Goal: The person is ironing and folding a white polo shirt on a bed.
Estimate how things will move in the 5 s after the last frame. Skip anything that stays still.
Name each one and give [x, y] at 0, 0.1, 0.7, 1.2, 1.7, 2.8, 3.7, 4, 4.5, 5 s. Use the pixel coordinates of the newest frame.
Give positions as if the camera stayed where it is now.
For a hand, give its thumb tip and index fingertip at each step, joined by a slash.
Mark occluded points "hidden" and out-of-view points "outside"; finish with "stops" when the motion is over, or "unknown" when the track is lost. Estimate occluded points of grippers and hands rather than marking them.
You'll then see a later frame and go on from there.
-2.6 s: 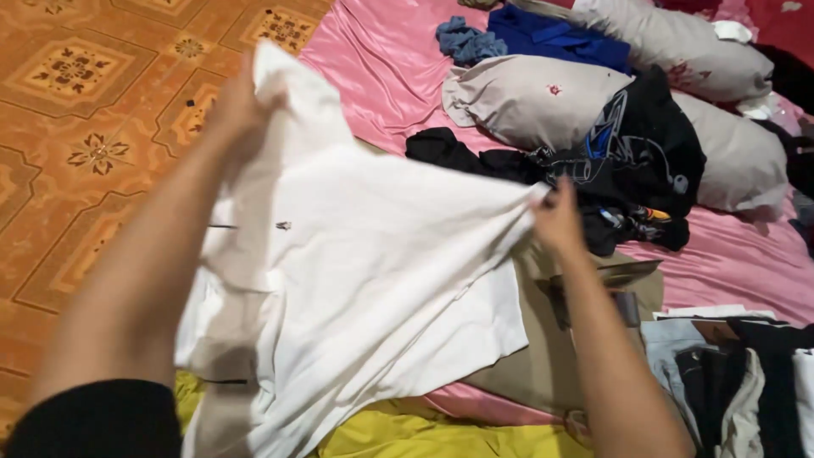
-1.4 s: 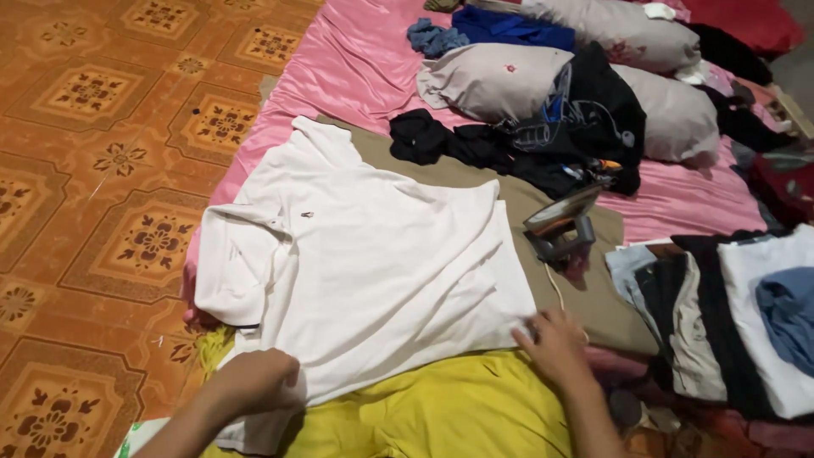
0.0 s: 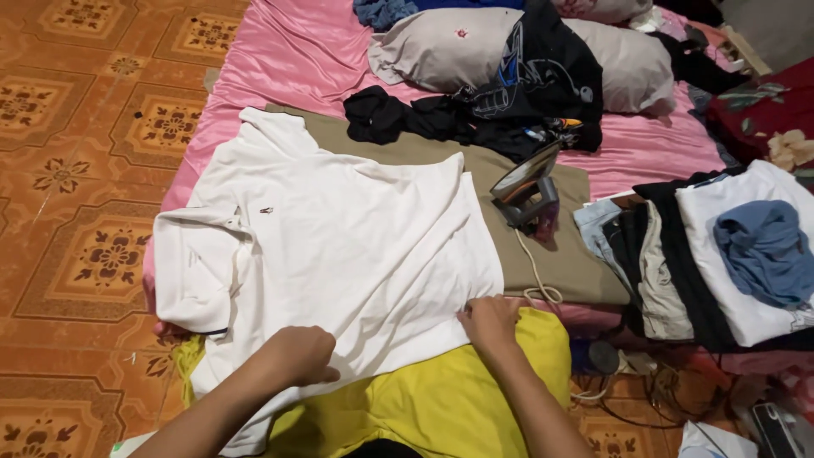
white polo shirt: [343, 261] [339, 263] [361, 277] [364, 284] [358, 279] [367, 282] stops
small purple spray bottle: [544, 229] [544, 229] [544, 229] [544, 229] [544, 229] [544, 229] [583, 277] [536, 274] [503, 252] [446, 276]
left hand: [331, 377]/[312, 362] [326, 387]/[309, 369] [300, 402]/[295, 401] [313, 391]/[303, 381] [343, 168]/[343, 159] [497, 290]/[483, 280] [533, 287]/[537, 270] [459, 277]/[466, 255] [287, 241]/[276, 217] [269, 233]/[275, 220]
right hand: [457, 318]/[471, 319] [458, 313]/[467, 316] [582, 344]/[588, 347] [567, 356]/[568, 342] [444, 189]/[437, 164] [578, 215]/[582, 219] [607, 248]/[577, 248] [552, 234]/[532, 242] [501, 224]/[495, 256] [449, 245]/[446, 275]

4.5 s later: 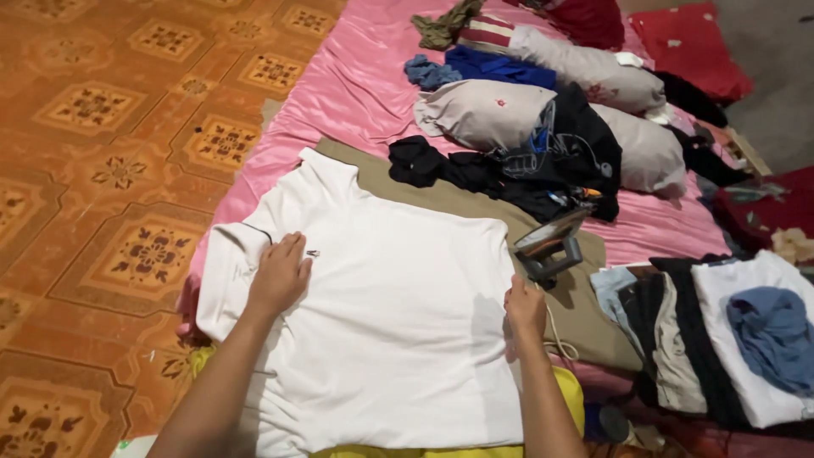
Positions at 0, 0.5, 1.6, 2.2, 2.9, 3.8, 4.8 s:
dark gray clothes iron: [551, 247] [551, 247] [551, 247] [551, 247] [556, 228] [485, 265] [427, 238]
small purple spray bottle: [515, 303] [462, 317] hidden [579, 308] hidden [581, 328] [581, 328]
left hand: [309, 262]/[302, 238] [296, 251]/[304, 240] [254, 245]/[262, 241] [259, 241]/[267, 237] stops
right hand: [515, 276]/[506, 306] [466, 287]/[459, 318] [435, 325]/[438, 348] [566, 301]/[577, 310] [567, 218]/[581, 219] [475, 241]/[494, 244] [418, 218]/[434, 214]

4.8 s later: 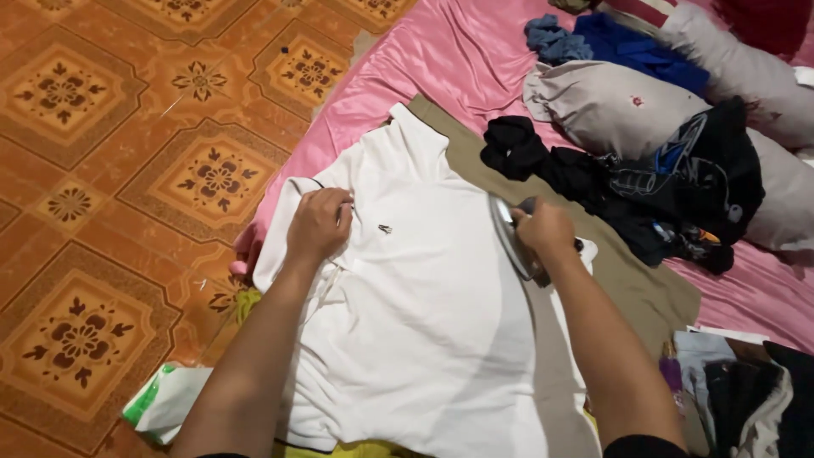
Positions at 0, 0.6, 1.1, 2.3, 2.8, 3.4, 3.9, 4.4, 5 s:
white polo shirt: [426, 305] [426, 305] [418, 293] [418, 298] [425, 289] [425, 293] [422, 295] [419, 286] [427, 284]
dark gray clothes iron: [519, 237] [467, 276] [465, 302] [453, 284] [418, 306] [416, 280] [431, 279] [539, 300] [612, 316]
left hand: [348, 205]/[349, 198] [318, 228]/[296, 208] [291, 296]/[285, 304] [290, 336]/[292, 340] [290, 338]/[292, 339] [291, 340]/[294, 338] [291, 341]/[292, 339] [291, 337]/[294, 340] [291, 331]/[285, 351]
right hand: [513, 212]/[531, 211] [458, 265]/[477, 257] [451, 293]/[470, 283] [438, 271]/[461, 265] [402, 296]/[425, 288] [401, 268]/[424, 265] [419, 261]/[441, 260] [536, 272]/[559, 274] [617, 284]/[637, 291]

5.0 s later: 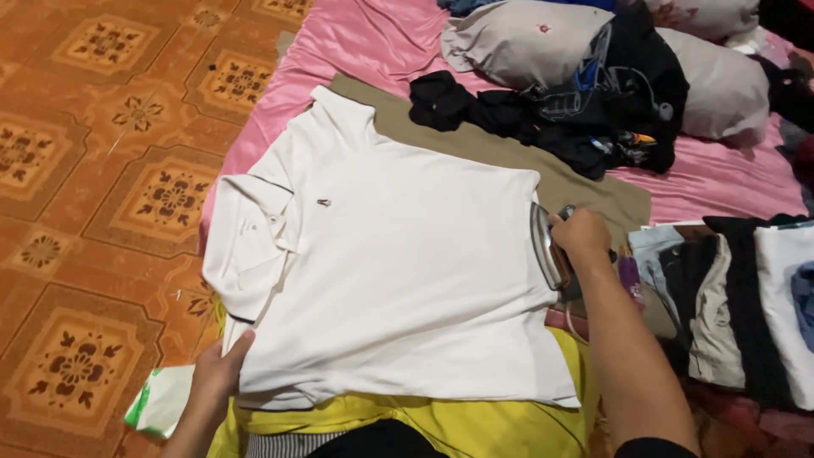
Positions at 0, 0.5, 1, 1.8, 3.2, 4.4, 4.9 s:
white polo shirt: [388, 267] [383, 284] [376, 278] [378, 281] [399, 203] [416, 162] [409, 183]
dark gray clothes iron: [556, 251] [632, 211] [623, 241] [633, 234] [641, 226] stops
left hand: [249, 335]/[250, 355] [244, 340]/[240, 354] [240, 333]/[241, 345] [245, 345]/[241, 356] [265, 157]/[281, 154] [290, 198]/[286, 211] [269, 232]/[264, 246]
right hand: [552, 218]/[574, 221] [646, 208]/[660, 213] [642, 245]/[654, 247] [686, 244]/[687, 238] [580, 202]/[589, 213] [554, 232]/[560, 243] [577, 249]/[584, 254]

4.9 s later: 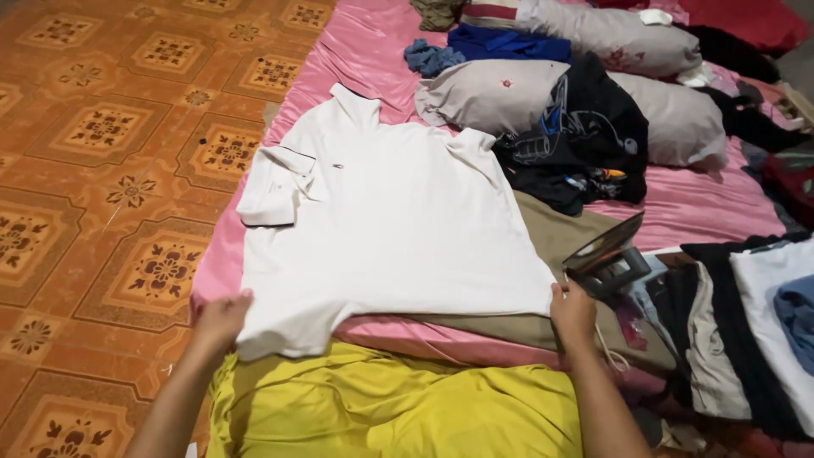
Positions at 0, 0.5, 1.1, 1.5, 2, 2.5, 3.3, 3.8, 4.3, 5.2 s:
small purple spray bottle: [631, 323] [631, 323] [627, 315] [630, 320] [587, 339] [525, 320] [546, 309] [547, 319] [501, 324] [380, 343]
left hand: [246, 293]/[242, 307] [269, 334]/[282, 332] [329, 375]/[336, 341] [337, 370]/[337, 359] [356, 352]/[372, 314] [278, 273]/[279, 252] [276, 266]/[273, 251] [277, 266]/[272, 250] [272, 269]/[267, 254] [245, 260]/[253, 253]
right hand: [555, 284]/[563, 288] [557, 290]/[563, 290] [620, 318]/[638, 312] [630, 330]/[644, 337] [597, 343]/[582, 343] [509, 317]/[511, 302] [543, 277]/[544, 290] [556, 285]/[545, 315] [508, 290]/[502, 319] [379, 316]/[382, 345]

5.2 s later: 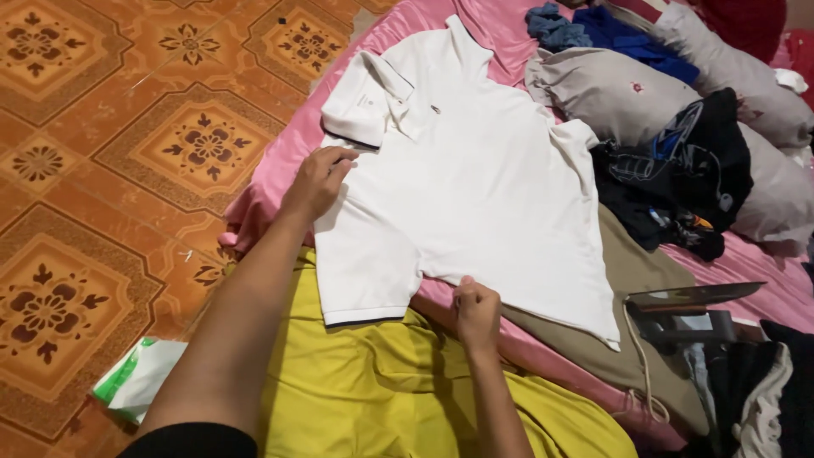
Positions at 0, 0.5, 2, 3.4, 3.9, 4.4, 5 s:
dark gray clothes iron: [687, 316] [687, 316] [687, 316] [706, 291] [506, 251] [493, 263] [497, 264]
small purple spray bottle: [458, 303] hidden [562, 342] [505, 355] stops
left hand: [349, 163]/[354, 158] [347, 160]/[354, 157] [361, 158]/[365, 159] [367, 165]/[369, 165] stops
right hand: [467, 275]/[456, 306] [410, 293]/[417, 319] [593, 315]/[566, 331] [731, 279]/[752, 295] [503, 231]/[523, 219] [484, 256]/[505, 245] [485, 257]/[509, 249]

